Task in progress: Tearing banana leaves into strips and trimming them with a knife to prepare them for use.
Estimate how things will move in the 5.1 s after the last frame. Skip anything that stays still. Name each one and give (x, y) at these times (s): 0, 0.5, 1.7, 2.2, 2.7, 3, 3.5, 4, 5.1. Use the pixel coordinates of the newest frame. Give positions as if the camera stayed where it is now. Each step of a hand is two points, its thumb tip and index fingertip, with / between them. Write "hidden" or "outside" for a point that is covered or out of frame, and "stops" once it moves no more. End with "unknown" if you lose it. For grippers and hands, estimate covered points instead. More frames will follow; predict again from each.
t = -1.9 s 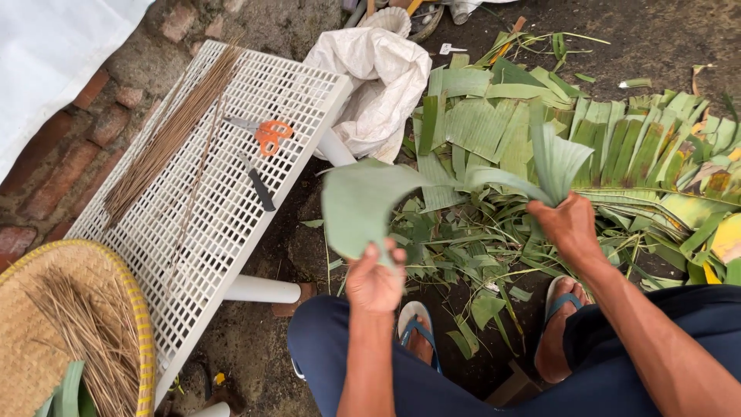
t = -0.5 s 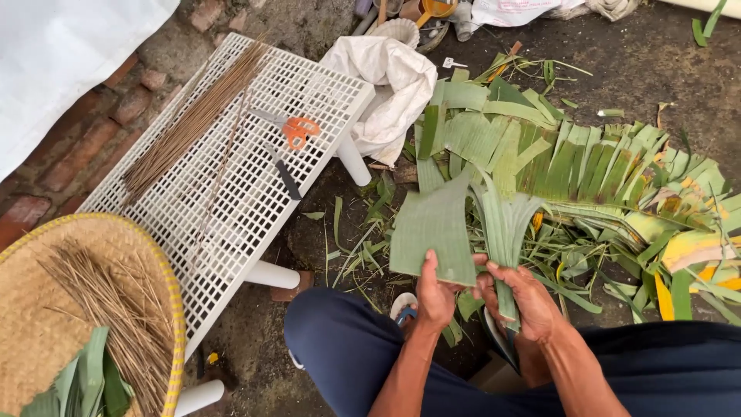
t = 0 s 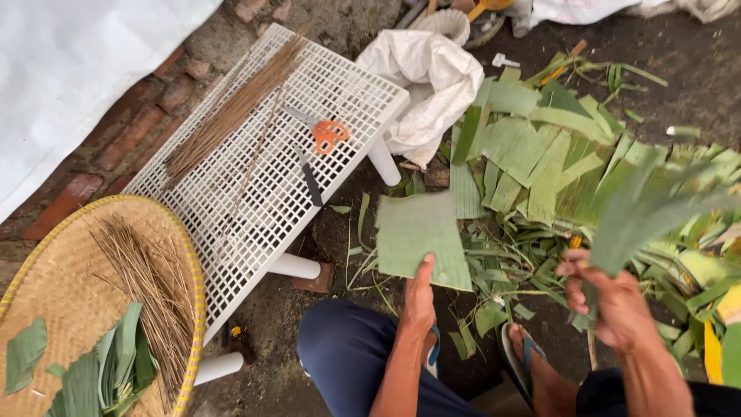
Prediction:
wide banana leaf piece: (419, 235) (460, 247) (448, 250) (392, 178) (449, 262) (448, 246) (456, 249) (459, 245) (448, 215)
bundle of banana leaf strips: (625, 226) (535, 238) (548, 245) (518, 275) (516, 264) (521, 265) (527, 246) stops
left hand: (426, 263)/(428, 250) (473, 270)/(467, 253) (454, 289)/(451, 262) (419, 254)/(409, 238) (458, 276)/(455, 272) (457, 274)/(455, 269) (468, 278)/(463, 269) (471, 281)/(466, 269) (469, 251)/(460, 243)
right hand: (581, 266)/(568, 254) (498, 276)/(504, 272) (503, 285)/(512, 290) (497, 281)/(508, 284) (501, 271)/(503, 281) (488, 295)/(498, 286) (480, 279)/(486, 277) (483, 280)/(490, 284) (505, 269)/(500, 254)

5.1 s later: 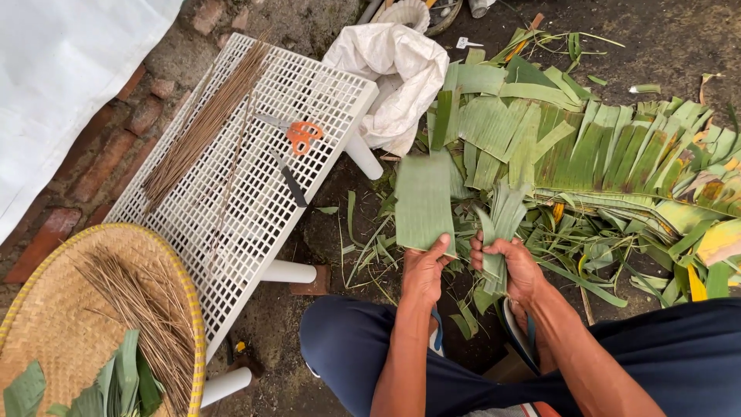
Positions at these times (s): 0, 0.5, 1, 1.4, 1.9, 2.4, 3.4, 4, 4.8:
wide banana leaf piece: (424, 204) (437, 203) (443, 205) (443, 207) (352, 223) (409, 200) (454, 212) (450, 210) (453, 217)
bundle of banana leaf strips: (502, 226) (501, 205) (504, 198) (503, 200) (520, 209) (507, 200) (520, 198) (510, 203) (522, 193)
left hand: (447, 237)/(439, 230) (465, 241)/(456, 230) (451, 240)/(450, 235) (458, 243)/(453, 235) (365, 252)/(364, 221) (431, 238)/(427, 229) (449, 244)/(452, 242) (451, 242)/(449, 238) (455, 255)/(455, 247)
right hand: (484, 250)/(478, 235) (467, 239)/(468, 228) (467, 238)/(475, 230) (469, 239)/(479, 227) (491, 247)/(496, 248) (478, 243)/(486, 238) (469, 233)/(474, 237) (466, 239)/(474, 236) (473, 242)/(482, 235)

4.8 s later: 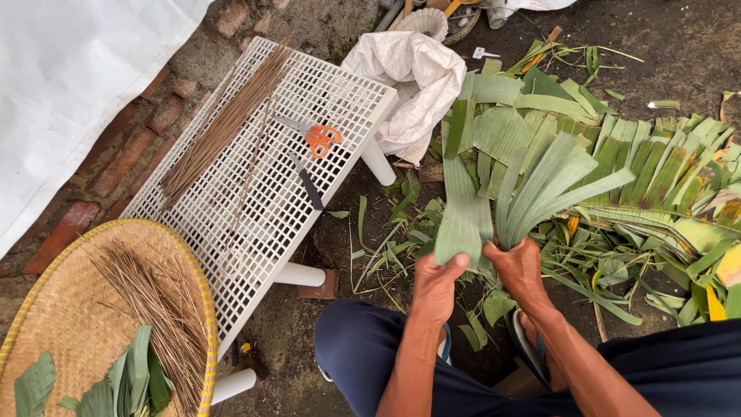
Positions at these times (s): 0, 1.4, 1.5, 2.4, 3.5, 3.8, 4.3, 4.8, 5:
wide banana leaf piece: (463, 220) (451, 216) (446, 217) (439, 218) (460, 228) (474, 217) (471, 214) (463, 242) (351, 241)
bundle of banana leaf strips: (533, 199) (493, 233) (495, 231) (511, 223) (504, 222) (524, 201) (519, 210) (531, 206) (534, 229)
left hand: (465, 256)/(465, 248) (464, 250)/(461, 243) (459, 249)/(454, 239) (451, 247)/(449, 241) (476, 257)/(468, 244) (466, 251)/(465, 245) (467, 254)/(466, 252) (464, 271)/(463, 262) (376, 274)/(374, 263)
right hand: (482, 246)/(492, 240) (472, 274)/(469, 270) (474, 272)/(471, 268) (494, 255)/(493, 257) (477, 250)/(480, 248) (481, 247)/(487, 252) (480, 249)/(489, 253) (490, 253)/(496, 254) (501, 258)/(508, 261)

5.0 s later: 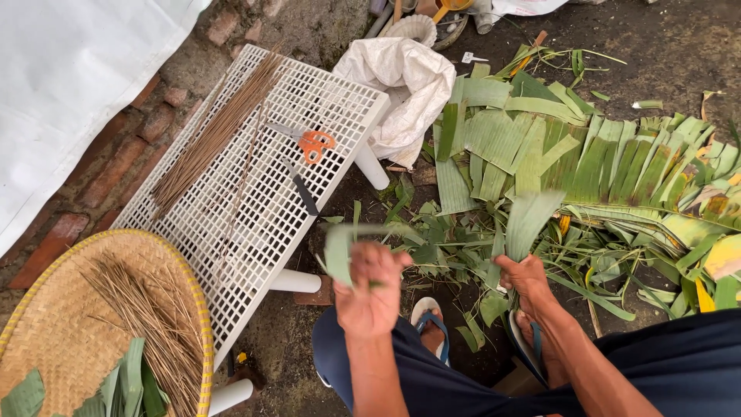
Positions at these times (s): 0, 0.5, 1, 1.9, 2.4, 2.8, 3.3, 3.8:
wide banana leaf piece: (343, 246) (446, 235) (460, 221) (463, 214) (172, 228) hidden hidden hidden
bundle of banana leaf strips: (526, 229) (523, 212) (511, 215) (514, 212) (515, 233) (488, 225) (470, 243) (464, 261)
left hand: (369, 278)/(366, 267) (455, 255)/(448, 237) (471, 264)/(457, 236) (464, 257)/(461, 252) (275, 266)/(266, 249) (434, 251)/(431, 253) (449, 260)/(450, 259) (449, 254)/(443, 254)
right hand: (494, 259)/(501, 261) (491, 247)/(496, 247) (476, 246)/(477, 243) (469, 257)/(481, 253) (486, 265)/(494, 262) (468, 276)/(476, 273) (457, 284)/(465, 284) (451, 284)/(453, 287)

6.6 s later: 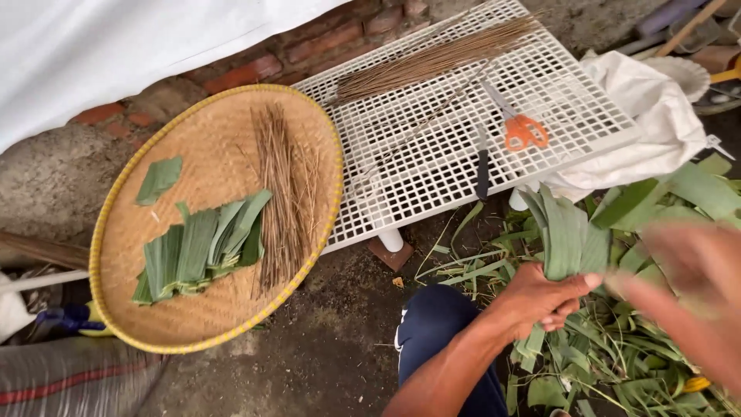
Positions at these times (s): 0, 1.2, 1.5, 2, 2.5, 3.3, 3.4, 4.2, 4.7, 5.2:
bundle of banana leaf strips: (565, 249) (571, 289) (615, 308) (526, 253) (521, 270) (584, 320) (585, 315) (563, 311) (566, 321) (563, 327)
black-handled knife: (483, 163) (648, 208) outside (668, 407) outside (630, 403) (638, 397) (675, 411) (618, 372) (610, 385)
left hand: (598, 283)/(574, 301) (588, 315)/(598, 308) (616, 346)/(646, 328) (578, 316)/(579, 300) (550, 301)/(554, 289) (595, 336)/(592, 323) (600, 339)/(594, 325) (571, 321)/(569, 315) (584, 331)/(586, 322) (583, 330)/(589, 327)
right hand: (617, 288)/(653, 235) (665, 247)/(640, 221) outside outside outside (626, 409)/(596, 395) (626, 406)/(607, 392) (638, 409)/(630, 408) (602, 383)/(595, 382) (566, 385)/(592, 379)

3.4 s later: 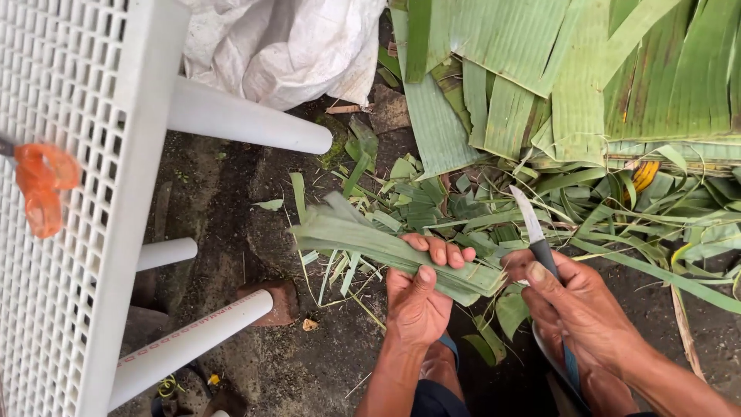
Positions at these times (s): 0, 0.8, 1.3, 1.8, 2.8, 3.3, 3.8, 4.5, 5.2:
bundle of banana leaf strips: (399, 251) (381, 265) (401, 261) (410, 260) (385, 262) (333, 271) (374, 264) (404, 259) (399, 273)
black-handled knife: (540, 244) (568, 250) (496, 248) (503, 260) (499, 244) (558, 241) (594, 256) (510, 246) (506, 240)
left hand: (431, 271)/(422, 246) (394, 274)/(393, 257) (413, 273)/(414, 250) (417, 265)/(424, 247) (408, 279)/(397, 251) (408, 227)/(400, 219) (389, 224)/(385, 213) (437, 271)/(434, 251) (447, 287)/(431, 258)
right hand: (531, 276)/(510, 267) (537, 285)/(530, 291) (485, 291)/(488, 279) (468, 306)/(485, 274) (483, 285)/(477, 271) (547, 265)/(537, 267) (584, 277)/(572, 281) (508, 269)/(495, 275) (493, 276)/(493, 279)

